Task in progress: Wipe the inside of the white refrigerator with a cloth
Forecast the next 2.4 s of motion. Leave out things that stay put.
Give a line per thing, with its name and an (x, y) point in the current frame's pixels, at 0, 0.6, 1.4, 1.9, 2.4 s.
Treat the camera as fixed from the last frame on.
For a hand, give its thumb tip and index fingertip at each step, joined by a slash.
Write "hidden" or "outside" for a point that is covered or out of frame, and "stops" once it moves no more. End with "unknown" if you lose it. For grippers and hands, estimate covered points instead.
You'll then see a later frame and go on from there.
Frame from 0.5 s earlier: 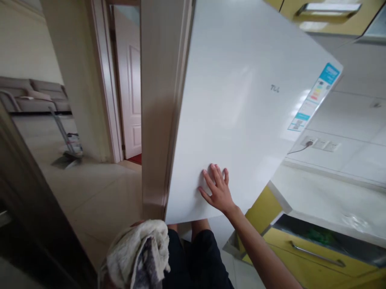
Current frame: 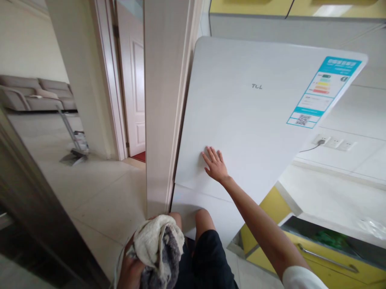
white and gray cloth: (159, 250) (165, 231) (232, 209) (276, 209) (309, 196)
left hand: (153, 245)/(148, 229) (162, 216)/(155, 210) (229, 210)/(224, 198) (260, 231)/(244, 199) (206, 222)/(207, 230)
right hand: (206, 168)/(202, 153) (200, 175)/(200, 160) (240, 218)/(229, 198) (278, 208)/(279, 199) (309, 192)/(325, 197)

